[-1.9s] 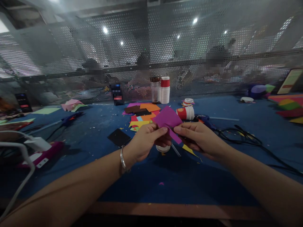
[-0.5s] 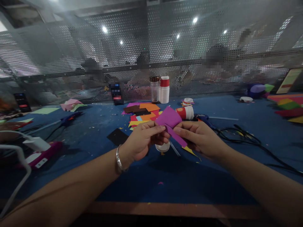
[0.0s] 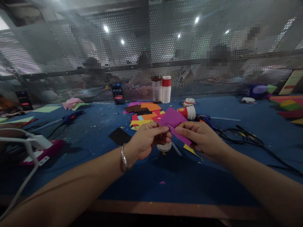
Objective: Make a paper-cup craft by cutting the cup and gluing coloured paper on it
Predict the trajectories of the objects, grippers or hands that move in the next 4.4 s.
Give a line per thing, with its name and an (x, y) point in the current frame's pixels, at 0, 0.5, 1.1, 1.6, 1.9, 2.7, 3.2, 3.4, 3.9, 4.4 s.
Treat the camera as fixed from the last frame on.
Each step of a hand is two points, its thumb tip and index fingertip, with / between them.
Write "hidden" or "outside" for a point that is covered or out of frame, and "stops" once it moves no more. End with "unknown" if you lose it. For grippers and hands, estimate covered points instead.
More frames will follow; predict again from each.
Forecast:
purple paper strip: (182, 138) (184, 140) (186, 141) (184, 141) (184, 141) (176, 147) (180, 149) (181, 148) (181, 149) (172, 148)
purple paper sheet: (172, 119) (173, 119) (175, 120) (174, 120) (175, 121) (186, 142) stops
left hand: (169, 128)/(168, 131) (172, 130)/(170, 133) (173, 128)/(173, 134) (171, 129)/(172, 134) (173, 129)/(172, 135) (174, 130)/(163, 131) (178, 132)/(166, 133) (178, 133)/(167, 134) (179, 133)/(169, 134) (175, 132)/(165, 133)

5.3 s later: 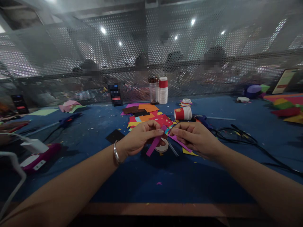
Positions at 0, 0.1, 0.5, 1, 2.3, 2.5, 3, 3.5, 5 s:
purple paper strip: (155, 143) (153, 144) (159, 130) (158, 133) (163, 136) (163, 136) (161, 122) (150, 118) (154, 118)
small metal scissors: (170, 131) (170, 131) (170, 131) (169, 132) (170, 126) (170, 126) (172, 123) (172, 124) (168, 131)
left hand: (167, 132)/(159, 131) (167, 132)/(159, 131) (160, 134)/(155, 129) (159, 135)/(156, 132) (165, 140)/(160, 131) (168, 141)/(159, 131) (171, 136)/(165, 132) (160, 124)/(156, 125) (163, 129)/(158, 123)
right hand: (169, 130)/(176, 138) (169, 131)/(174, 138) (167, 133)/(173, 140) (167, 136)/(174, 144) (165, 132)/(170, 133) (165, 133)/(169, 131) (166, 132)/(170, 127) (168, 129)/(169, 127) (167, 133)/(174, 144)

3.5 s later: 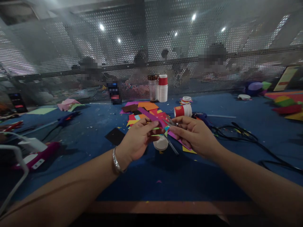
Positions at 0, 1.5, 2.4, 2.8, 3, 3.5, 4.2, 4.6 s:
purple paper strip: (150, 116) (154, 116) (155, 118) (155, 120) (154, 120) (155, 121) (152, 119) (170, 129)
small metal scissors: (172, 122) (168, 129) (169, 128) (169, 127) (169, 127) (169, 127) (172, 121) (178, 117)
left hand: (160, 122)/(156, 123) (163, 127)/(158, 121) (165, 124)/(161, 124) (168, 125)/(164, 125) (168, 125)/(164, 125) (167, 125)/(163, 127) (161, 127)/(159, 125) (163, 141)/(165, 140)
right hand: (168, 127)/(169, 125) (167, 131)/(174, 142) (168, 131)/(170, 140) (169, 131)/(168, 137) (169, 130)/(167, 137) (170, 130)/(170, 138) (172, 122)/(177, 131) (172, 123)/(174, 125)

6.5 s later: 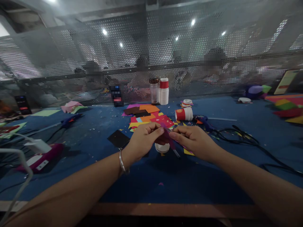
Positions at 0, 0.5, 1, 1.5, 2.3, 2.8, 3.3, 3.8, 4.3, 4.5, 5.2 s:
purple paper strip: (168, 138) (170, 138) (167, 141) (169, 141) (170, 139) (169, 139) (163, 140) (164, 144) (167, 143) (170, 148) (171, 148)
left hand: (167, 129)/(166, 134) (168, 129)/(166, 134) (165, 129)/(166, 136) (166, 127)/(161, 127) (167, 124)/(160, 127) (169, 127)/(162, 127) (170, 128)/(164, 130) (169, 128)/(162, 126) (171, 131)/(163, 129) (172, 132)/(163, 131) (174, 132)/(163, 133)
right hand: (169, 134)/(179, 144) (169, 133)/(179, 144) (169, 134)/(181, 145) (169, 133)/(178, 144) (171, 131)/(177, 139) (171, 132)/(173, 140) (171, 132)/(174, 142) (172, 134)/(172, 142) (172, 135)/(174, 144) (172, 135)/(171, 142) (173, 134)/(175, 143)

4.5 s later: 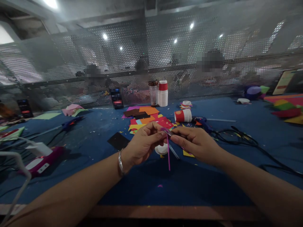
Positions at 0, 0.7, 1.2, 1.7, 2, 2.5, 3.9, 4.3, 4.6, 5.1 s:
purple paper strip: (168, 149) (169, 149) (174, 146) (162, 150) (165, 155) (164, 143) (156, 126) (155, 127) (156, 127) (149, 122)
small metal scissors: (170, 133) (171, 132) (173, 126) (173, 127) (175, 127) (175, 126) (174, 127) (173, 129) stops
left hand: (170, 133)/(161, 132) (172, 133)/(162, 134) (167, 133)/(160, 129) (170, 138)/(162, 132) (175, 147)/(164, 136) (167, 133)/(158, 128) (162, 124)/(154, 126) (162, 126)/(156, 127) (162, 126)/(157, 128) (159, 123)/(153, 122)
right hand: (170, 137)/(170, 143) (171, 135)/(174, 145) (172, 129)/(177, 138) (167, 130)/(171, 136) (168, 135)/(174, 137) (169, 132)/(175, 133) (171, 127)/(172, 139) (171, 129)/(174, 141) stops

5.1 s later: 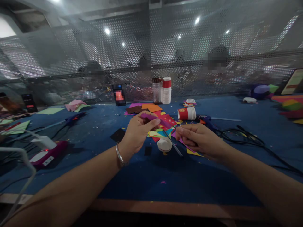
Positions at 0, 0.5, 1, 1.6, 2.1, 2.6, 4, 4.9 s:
purple paper strip: (153, 119) (160, 124) (161, 124) (155, 118) (153, 118) (151, 117) (166, 129) (172, 134)
small metal scissors: (177, 128) (175, 134) (174, 134) (175, 132) (187, 130) (187, 130) hidden hidden
left hand: (163, 120)/(157, 119) (168, 123)/(162, 124) (169, 125)/(164, 124) (160, 119)/(157, 119) (158, 119)/(155, 119) (156, 118)/(153, 118) (172, 137)/(174, 123) (172, 143)/(178, 129)
right hand: (174, 128)/(178, 141) (169, 134)/(175, 148) (169, 138)/(176, 150) (171, 136)/(185, 145) (187, 133)/(191, 134) (188, 134)/(189, 133) (174, 133)/(185, 143) (174, 137)/(186, 146)

